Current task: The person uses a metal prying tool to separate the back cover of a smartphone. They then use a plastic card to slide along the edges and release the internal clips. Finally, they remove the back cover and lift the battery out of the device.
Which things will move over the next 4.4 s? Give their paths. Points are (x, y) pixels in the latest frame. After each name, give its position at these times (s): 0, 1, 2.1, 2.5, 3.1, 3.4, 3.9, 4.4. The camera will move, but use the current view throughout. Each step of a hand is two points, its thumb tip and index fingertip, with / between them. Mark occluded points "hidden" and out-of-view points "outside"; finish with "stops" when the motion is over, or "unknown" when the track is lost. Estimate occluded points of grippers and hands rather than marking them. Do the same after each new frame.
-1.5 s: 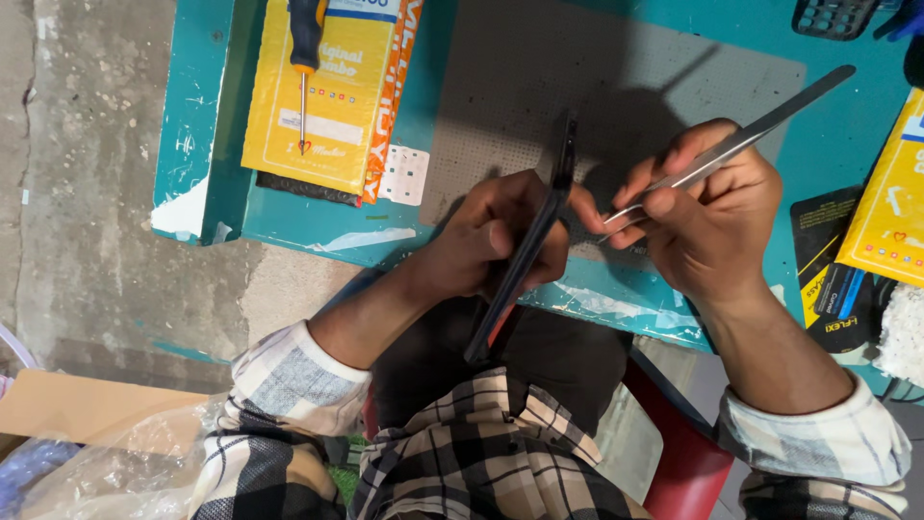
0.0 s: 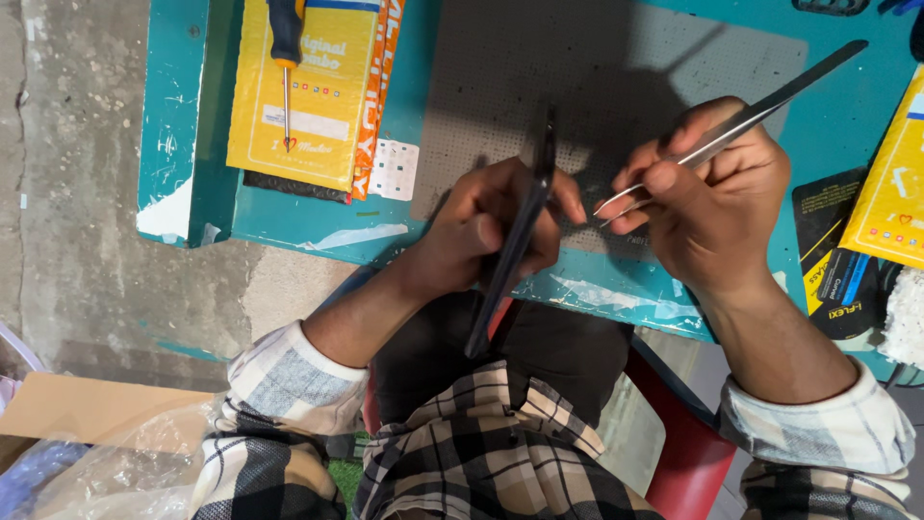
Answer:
black smartphone: (517, 238) (555, 157) (554, 156) (562, 116) (564, 122) (564, 111) (574, 116) (562, 106)
metal tweezers: (731, 133) (781, 142) (750, 316) (724, 286) (733, 302) (753, 286) (756, 241) (757, 264)
left hand: (480, 232)/(550, 215) (538, 114)/(573, 131) (538, 121)/(585, 178) (546, 75)/(578, 141) (550, 95)/(576, 152) (556, 76)/(576, 124) (578, 79)/(585, 129) (560, 65)/(581, 101)
right hand: (661, 167)/(674, 156) (665, 181)/(691, 140) (609, 288)/(685, 275) (592, 243)/(671, 230) (600, 252)/(672, 246) (614, 238)/(654, 219) (666, 186)/(666, 187) (626, 210)/(654, 198)

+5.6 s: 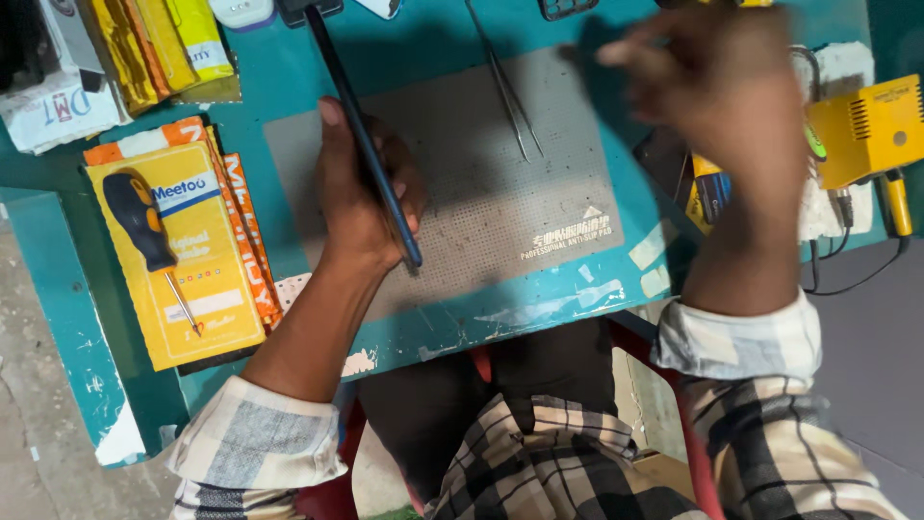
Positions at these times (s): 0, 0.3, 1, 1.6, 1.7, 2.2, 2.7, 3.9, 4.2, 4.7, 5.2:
black smartphone: (365, 142) (374, 152) (376, 155) (389, 165) (386, 163) (344, 137) (355, 136) (343, 140) (335, 133) (348, 129) (348, 128)
thin pry blade with blue and black handle: (712, 195) (712, 195) (836, 169) (648, 170) (671, 176) (511, 121) (536, 181) (525, 206) (526, 182) (481, 142) (491, 105)
left hand: (316, 107)/(381, 143) (318, 108)/(384, 147) (319, 113)/(385, 150) (333, 125)/(392, 177) (333, 121)/(397, 159) (303, 114)/(353, 126) (317, 126)/(358, 108) (300, 131)/(341, 121) (299, 123)/(330, 117) (318, 104)/(342, 97) (314, 107)/(339, 88)
right hand: (631, 56)/(634, 51) (767, 188)/(797, 180) (837, 171)/(871, 159) (611, 188)/(630, 200) (608, 190)/(620, 193) (445, 182)/(445, 176) (442, 207)/(450, 197) (432, 212)/(450, 201) (441, 198)/(453, 177) (438, 173)/(433, 171) (468, 158)/(461, 149)

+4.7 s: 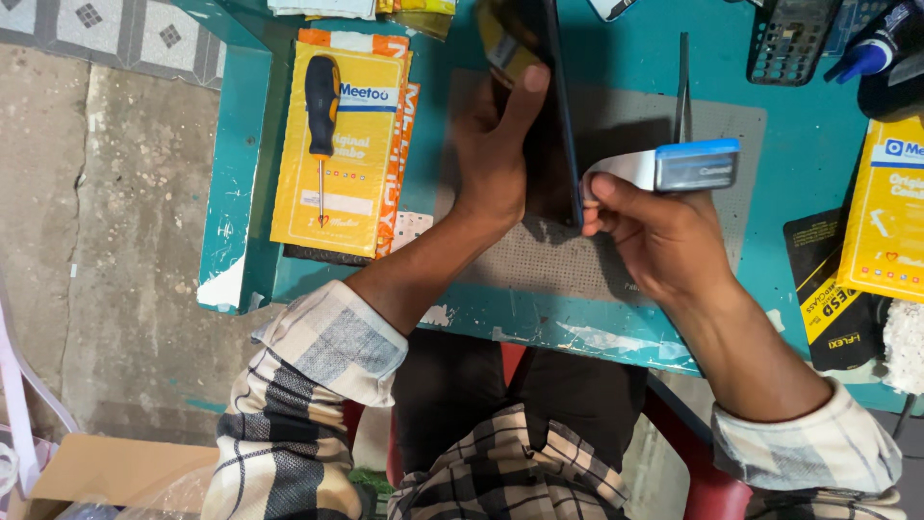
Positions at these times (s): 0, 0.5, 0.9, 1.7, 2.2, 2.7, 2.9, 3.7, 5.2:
black smartphone: (540, 108) (545, 108) (547, 114) (560, 103) (540, 97) (562, 105) (552, 102) (543, 119) (556, 113)
thin pry blade with blue and black handle: (661, 169) (685, 139) (748, 173) (735, 146) stops
left hand: (531, 77)/(545, 79) (532, 77)/(552, 69) (543, 80)/(556, 90) (578, 96)/(566, 74) (561, 72)/(556, 60) (585, 88)/(574, 81) (577, 81)/(554, 82) (494, 74)/(542, 101) (553, 85)/(538, 92)
right hand: (603, 181)/(596, 177) (632, 178)/(630, 168) (763, 164)/(776, 187) (608, 199)/(614, 197) (615, 192)/(614, 186) (610, 197)/(615, 197) (637, 194)/(638, 194) (585, 237)/(594, 199) (614, 202)/(618, 186)

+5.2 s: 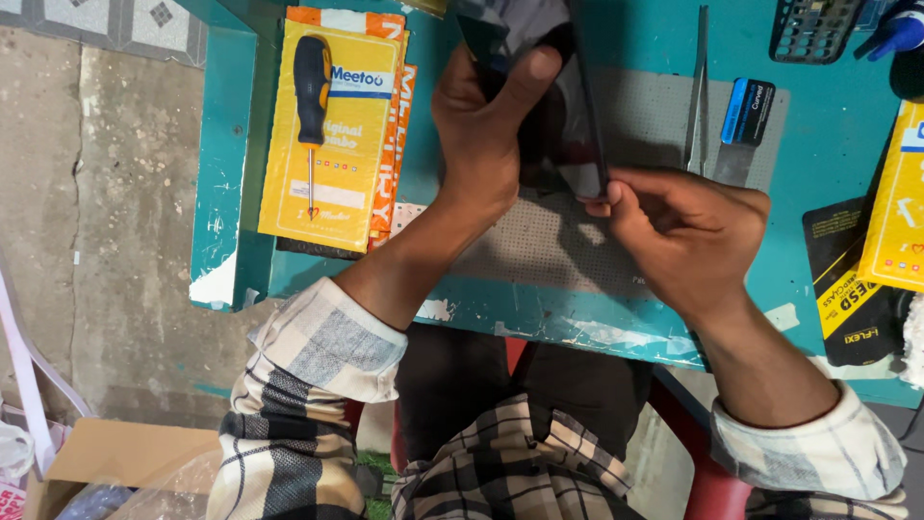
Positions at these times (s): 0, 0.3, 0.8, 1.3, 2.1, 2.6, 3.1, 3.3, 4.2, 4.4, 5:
black smartphone: (546, 90) (541, 91) (541, 88) (550, 92) (538, 80) (534, 70) (559, 80) (841, 129) (626, 236) (623, 239) (623, 243)
left hand: (542, 59)/(527, 66) (551, 70)/(535, 61) (561, 89)/(539, 68) (574, 93)/(552, 75) (558, 75)/(535, 62) (558, 76)/(534, 71) (531, 90)/(543, 55) (621, 205)/(644, 163) (599, 216)/(609, 210) (592, 222)/(600, 213) (576, 214)/(590, 211)
right hand: (607, 185)/(612, 168) (608, 187)/(611, 170) (605, 192)/(608, 178) (616, 182)/(619, 169) (608, 188)/(623, 167) (610, 180)/(622, 164) (615, 168)/(640, 141) (849, 130)/(820, 124) (664, 152)/(646, 170) (655, 165)/(643, 179) (638, 171)/(636, 179)

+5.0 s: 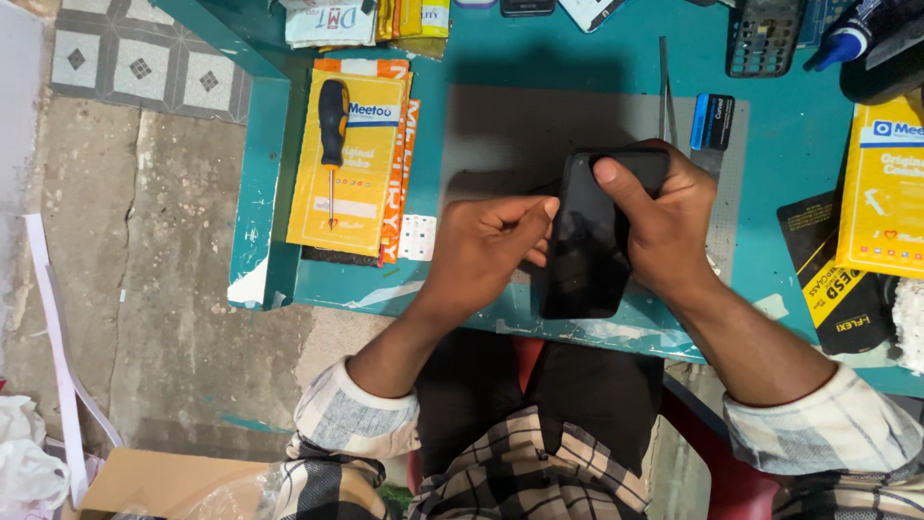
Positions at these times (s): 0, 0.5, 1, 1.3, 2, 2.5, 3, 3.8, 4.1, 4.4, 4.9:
black smartphone: (598, 234) (601, 233) (608, 225) (616, 222) (648, 199) (666, 194) (677, 189) (680, 185) (679, 183) (685, 180) (708, 170)
left hand: (551, 207)/(566, 207) (555, 207)/(573, 203) (570, 224)/(579, 197) (569, 231)/(577, 200) (581, 251)/(593, 218) (584, 260)/(598, 239) (587, 276)/(608, 230) (584, 280)/(609, 225) (584, 273)/(609, 220) (587, 273)/(612, 216) (601, 255)/(621, 202)
right hand: (604, 168)/(605, 176) (608, 167)/(610, 178) (631, 153)/(630, 164) (637, 150)/(638, 163) (691, 124)/(678, 148) (718, 117)/(697, 135) (740, 111)/(716, 139) (744, 110)/(720, 128) (746, 100)/(721, 133) (760, 99)/(732, 122) (808, 88)/(773, 77)

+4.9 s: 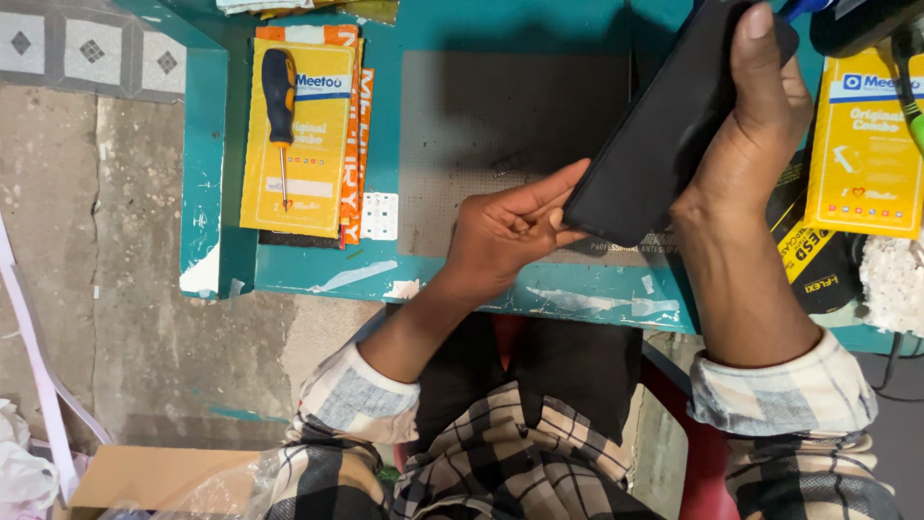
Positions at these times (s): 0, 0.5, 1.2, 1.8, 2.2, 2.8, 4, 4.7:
black smartphone: (670, 123) (723, 94) (731, 92) (564, 108) (579, 178) (581, 173) (560, 169) (554, 174)
left hand: (567, 220)/(585, 164) (601, 188)/(606, 137) (636, 191)/(631, 141) (449, 152)/(467, 93) (486, 167)/(512, 137) (479, 180)/(508, 128) (460, 163)/(478, 126) (460, 153)/(468, 112)
right hand: (767, 26)/(733, 18) (865, 13)/outside (873, 23)/outside (659, 81)/(642, 68) (586, 178)/(575, 157) (592, 168)/(585, 152) (573, 177)/(571, 146) (555, 167)/(552, 154)

